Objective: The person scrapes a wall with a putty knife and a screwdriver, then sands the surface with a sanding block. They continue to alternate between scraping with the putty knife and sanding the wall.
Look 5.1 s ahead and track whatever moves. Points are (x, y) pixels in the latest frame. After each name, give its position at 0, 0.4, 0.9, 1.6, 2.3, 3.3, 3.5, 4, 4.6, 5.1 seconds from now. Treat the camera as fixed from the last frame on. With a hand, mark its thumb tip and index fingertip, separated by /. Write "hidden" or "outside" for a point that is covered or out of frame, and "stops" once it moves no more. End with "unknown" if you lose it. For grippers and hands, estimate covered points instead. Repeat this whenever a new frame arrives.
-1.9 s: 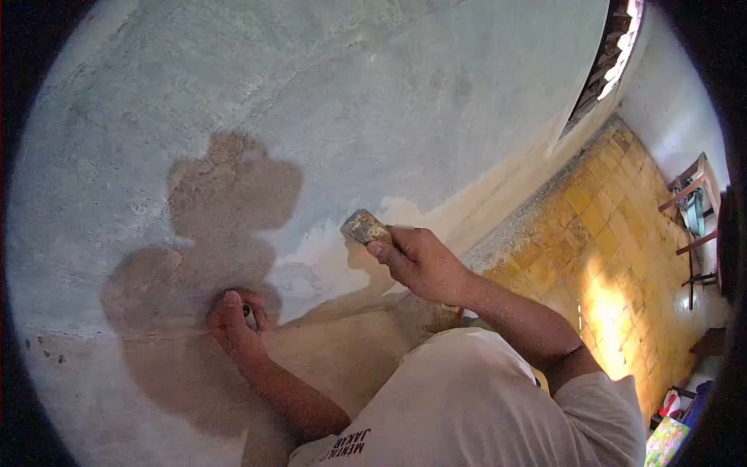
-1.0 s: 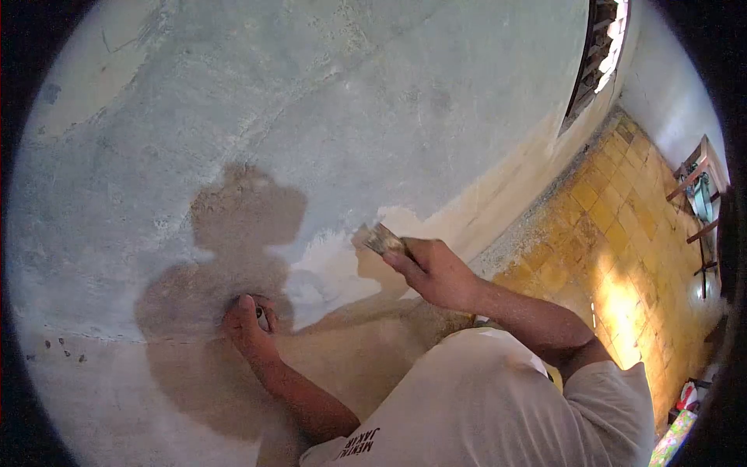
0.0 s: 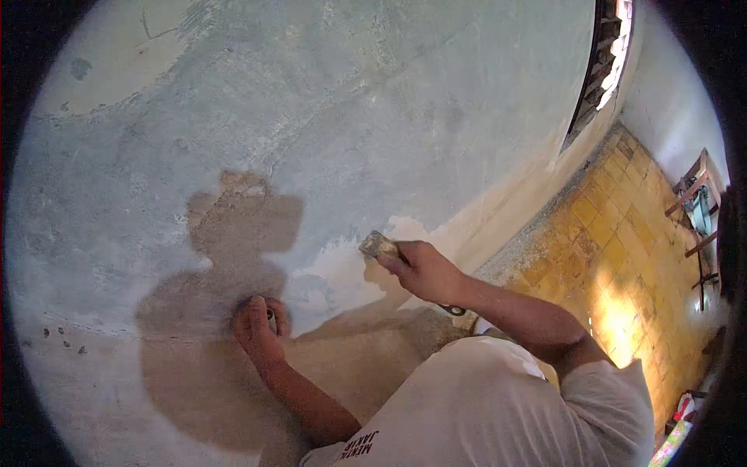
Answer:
putty knife with black and yellow handle: (409, 269) (414, 282) (405, 278) (423, 292) (381, 280) (389, 277) (428, 290) (426, 291) (380, 278) (400, 273)
right hand: (383, 257)/(401, 269) (395, 273)/(411, 283) (379, 268)/(395, 278) (396, 288)/(411, 292) (361, 275)/(376, 277) (368, 278)/(387, 280) (404, 282)/(421, 290) (399, 282)/(417, 287) (356, 271)/(374, 272) (379, 265)/(396, 272)

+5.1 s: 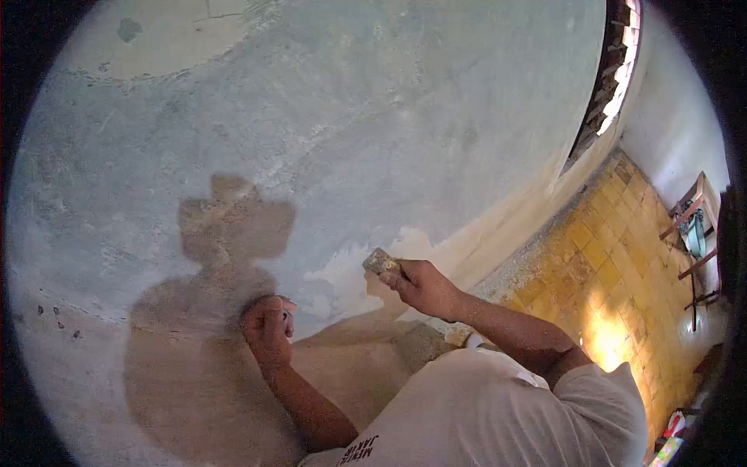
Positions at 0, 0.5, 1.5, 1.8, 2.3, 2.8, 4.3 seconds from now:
putty knife with black and yellow handle: (405, 284) (470, 310) (543, 288) (509, 261) (470, 253) (448, 262) (455, 265)
right hand: (385, 275)/(401, 283) (470, 343)/(466, 307) (539, 276)/(536, 248) (532, 259)/(529, 227) (491, 257)/(497, 243) (459, 277)/(469, 270) (466, 281)/(472, 259)

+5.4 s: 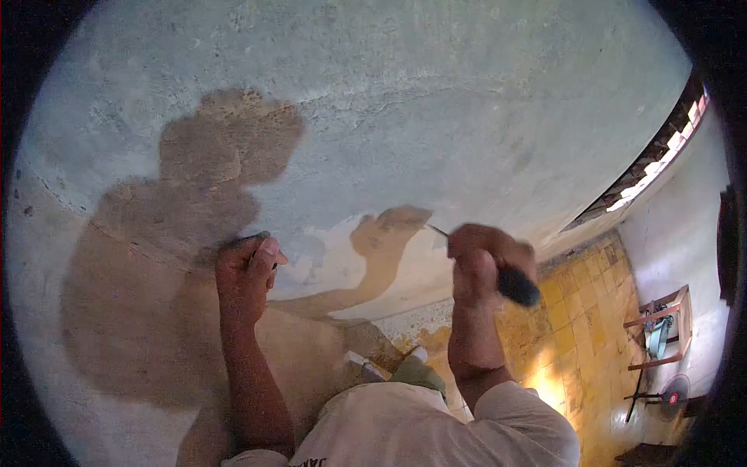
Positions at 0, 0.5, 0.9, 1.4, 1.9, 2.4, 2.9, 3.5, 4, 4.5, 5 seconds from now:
putty knife with black and yellow handle: (481, 260) (491, 274) (472, 258) (443, 263) (548, 280) (487, 318) (445, 298) (432, 275) stops
small dark sanding block: (277, 257) (277, 256) (277, 257) (276, 259) (271, 267) (262, 272) (259, 278) (262, 278) stops
left hand: (267, 238)/(276, 264) (270, 239)/(279, 264) (270, 237)/(278, 262) (265, 236)/(275, 260) (266, 239)/(274, 264) (260, 243)/(266, 265) (255, 251)/(259, 270) (255, 251)/(261, 272) (262, 245)/(266, 268) stops
right hand: (492, 261)/(485, 265) (496, 288)/(493, 283) (469, 244)/(472, 248) (426, 276)/(433, 261) (544, 319)/(560, 284) (486, 310)/(480, 319) (438, 285)/(436, 295) (427, 264)/(425, 278) (427, 257)/(424, 272) stops

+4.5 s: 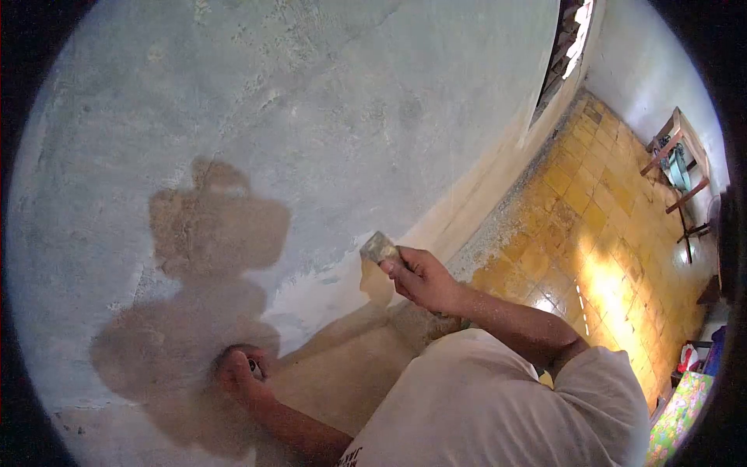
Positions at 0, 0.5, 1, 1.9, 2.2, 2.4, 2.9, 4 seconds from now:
putty knife with black and yellow handle: (400, 271) (401, 274) (411, 277) (417, 278) (402, 272) (423, 294) (412, 283) (413, 276)
right hand: (385, 262)/(393, 274) (385, 264)/(390, 276) (392, 271)/(397, 280) (398, 267)/(405, 281) (382, 260)/(388, 273) (404, 285)/(410, 295) (387, 268)/(397, 280) (396, 269)/(403, 283)

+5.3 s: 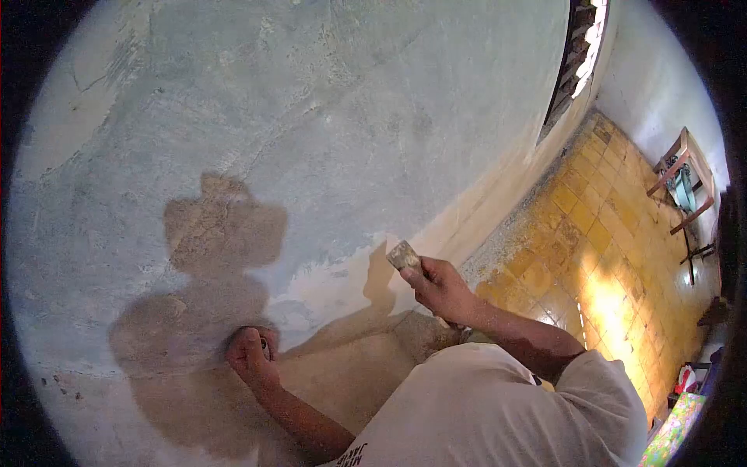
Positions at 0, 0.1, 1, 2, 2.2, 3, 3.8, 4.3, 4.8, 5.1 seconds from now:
putty knife with black and yellow handle: (424, 281) (410, 273) (412, 270) (416, 272) (427, 293) (432, 292) (427, 276) (432, 289) (433, 296) (421, 275)
right hand: (402, 268)/(406, 282) (387, 257)/(393, 273) (389, 254)/(399, 267) (400, 260)/(409, 274) (405, 274)/(414, 289) (410, 273)/(420, 289) (409, 258)/(419, 274) (412, 271)/(422, 289) (414, 281)/(423, 295) (405, 263)/(412, 279)

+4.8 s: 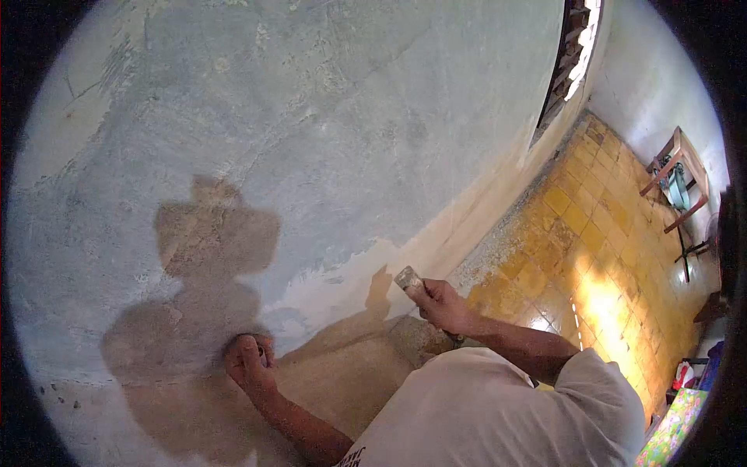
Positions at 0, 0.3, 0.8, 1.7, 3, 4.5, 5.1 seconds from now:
putty knife with black and yellow handle: (428, 302) (416, 281) (419, 291) (421, 292) (415, 280) (431, 297) (413, 274)
right hand: (409, 287)/(418, 302) (400, 270)/(407, 286) (400, 277)/(411, 292) (400, 276)/(411, 291) (395, 267)/(409, 285) (411, 281)/(422, 296) (391, 260)/(405, 277)

